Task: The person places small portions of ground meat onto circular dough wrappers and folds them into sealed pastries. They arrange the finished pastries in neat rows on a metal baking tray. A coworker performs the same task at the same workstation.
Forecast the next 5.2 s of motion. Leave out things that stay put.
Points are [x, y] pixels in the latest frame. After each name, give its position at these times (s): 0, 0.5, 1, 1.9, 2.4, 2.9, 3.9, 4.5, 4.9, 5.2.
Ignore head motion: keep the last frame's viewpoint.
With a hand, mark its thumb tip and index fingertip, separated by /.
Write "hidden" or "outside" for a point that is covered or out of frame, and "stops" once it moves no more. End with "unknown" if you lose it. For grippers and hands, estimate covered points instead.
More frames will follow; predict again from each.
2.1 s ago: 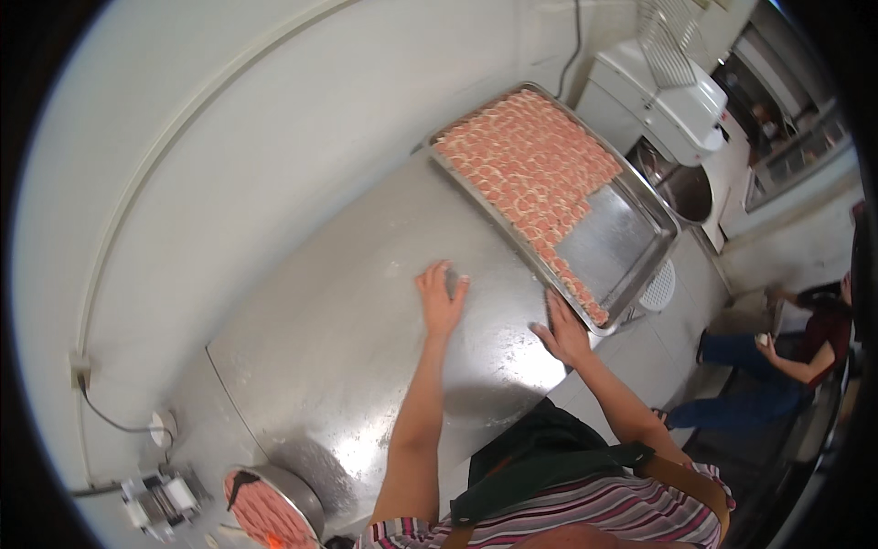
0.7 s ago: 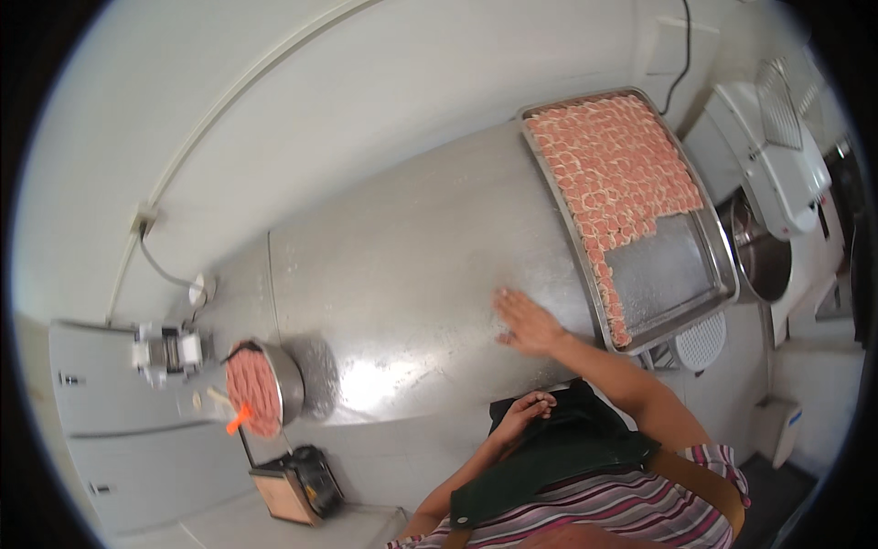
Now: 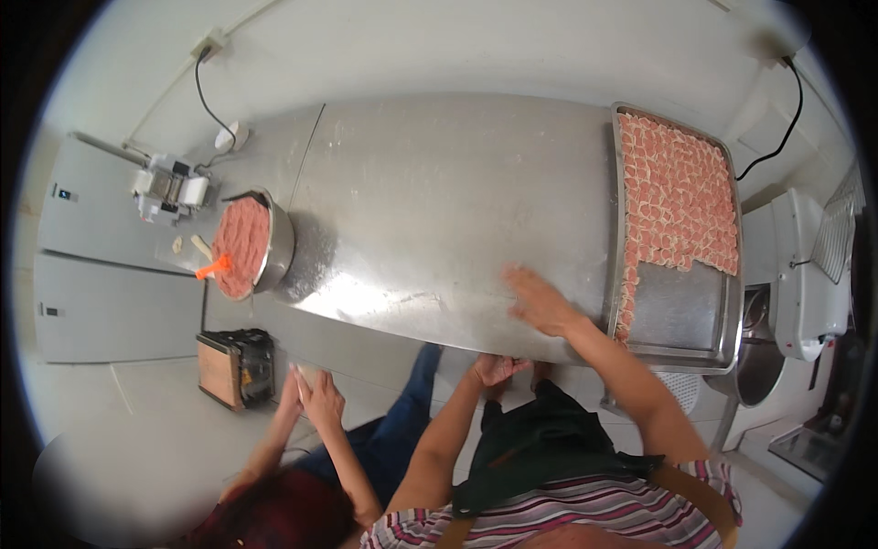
left hand: [501, 333]/[525, 340] [497, 331]/[525, 339] [477, 347]/[503, 350] [464, 367]/[490, 363] [446, 367]/[469, 359] [452, 365]/[466, 354] [465, 368]/[487, 358] [521, 387]/[537, 398] [555, 422]/[576, 430] [554, 423]/[579, 426]
right hand: [512, 296]/[518, 259] [479, 358]/[477, 322] [512, 289]/[538, 255] [555, 185]/[586, 171] [400, 253]/[398, 213] [431, 390]/[427, 382] [467, 405]/[451, 401] [511, 431]/[508, 417] [578, 485]/[583, 479] [596, 494]/[599, 487]

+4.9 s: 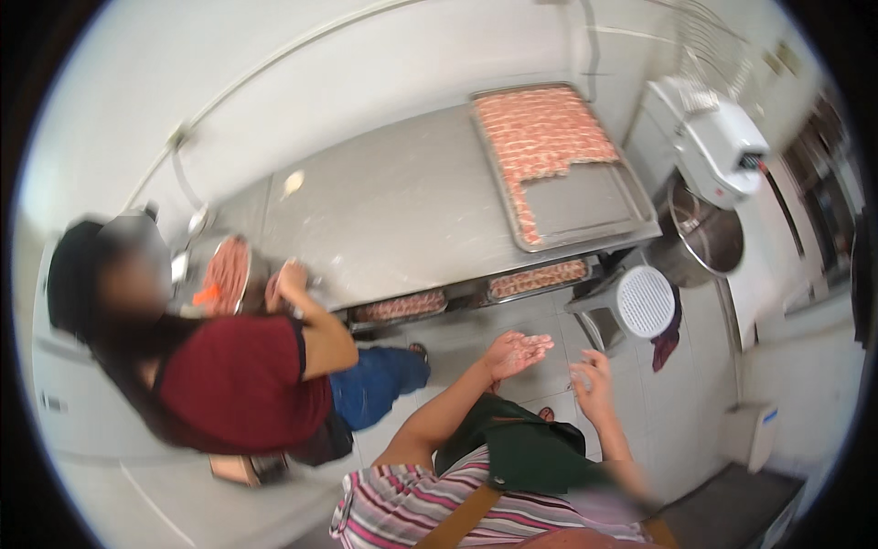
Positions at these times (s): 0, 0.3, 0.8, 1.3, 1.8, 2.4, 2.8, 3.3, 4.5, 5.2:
left hand: [521, 334]/[546, 337] [519, 333]/[544, 328] [474, 285]/[498, 276] [484, 257]/[506, 252] [590, 293]/[609, 302] [734, 355]/[743, 360] [778, 344]/[782, 349] [783, 358]/[785, 364] [733, 404]/[730, 403] [580, 519]/[577, 520]
right hand: [574, 379]/[572, 369] [607, 396]/[605, 386] [580, 323]/[577, 314] [619, 377]/[619, 380] [610, 459]/[607, 459] [660, 481]/[661, 480] [737, 436]/[734, 436] [745, 434]/[743, 433] [749, 441]/[748, 440] [694, 357]/[695, 357]

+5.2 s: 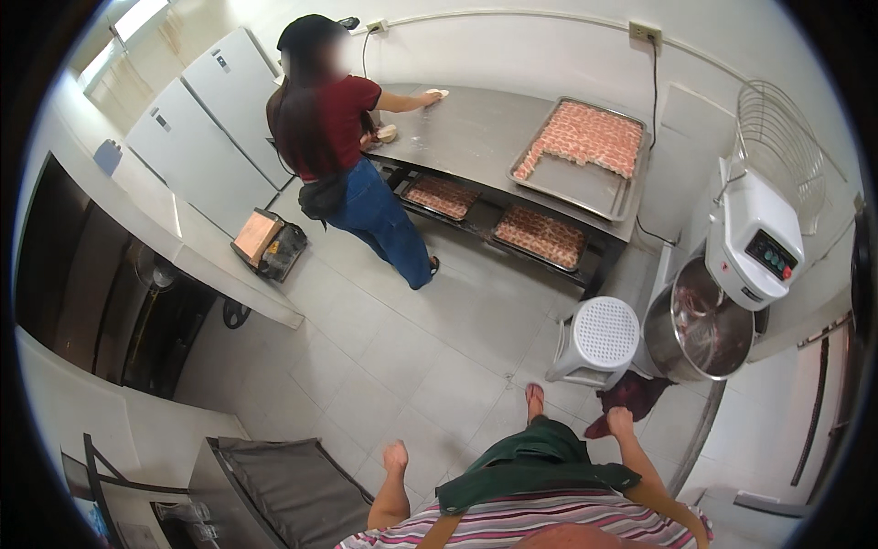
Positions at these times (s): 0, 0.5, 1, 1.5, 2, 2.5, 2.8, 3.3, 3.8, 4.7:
left hand: [398, 446]/[396, 449] [399, 360]/[399, 363] [478, 183]/[478, 194] [531, 155]/[530, 163] [532, 157]/[530, 163] [531, 164]/[530, 171] [520, 156]/[518, 164] [520, 157]/[519, 165] [479, 163]/[480, 166] [462, 163]/[465, 150]
right hand: [609, 415]/[610, 418] [606, 353]/[605, 354] [663, 253]/[662, 257] [655, 230]/[657, 239] [650, 226]/[655, 236] [646, 226]/[646, 233] [628, 218]/[631, 225] [631, 213]/[632, 220] [632, 199]/[631, 200] [443, 114]/[448, 105]

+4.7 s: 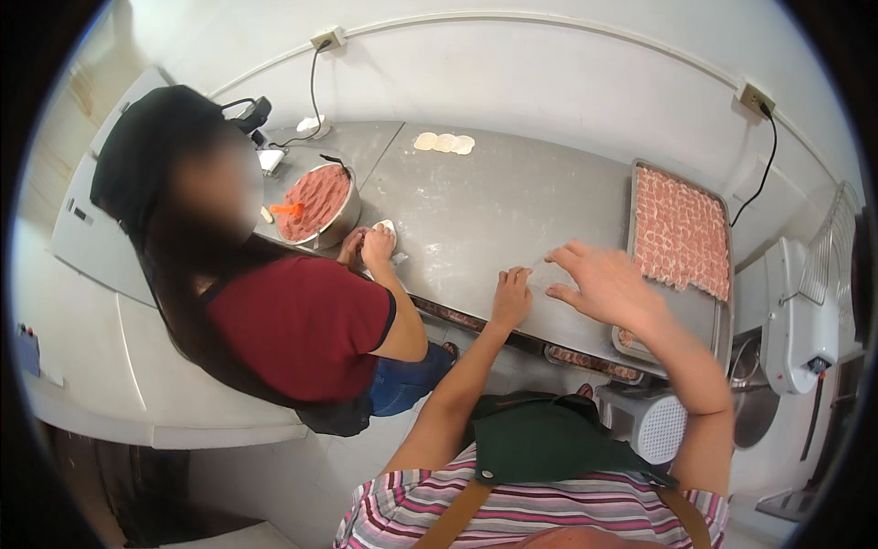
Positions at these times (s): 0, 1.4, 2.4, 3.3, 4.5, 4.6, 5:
left hand: [527, 290]/[529, 269] [571, 297]/[559, 272] [573, 330]/[562, 292] [540, 311]/[540, 314] [530, 302]/[521, 308] [526, 304]/[517, 310] [526, 324]/[516, 328]
right hand: [555, 293]/[554, 259] [586, 305]/[566, 311] [567, 330]/[559, 327] [602, 362]/[596, 369] [586, 327]/[579, 333] [583, 327]/[577, 333] [551, 333]/[548, 331]

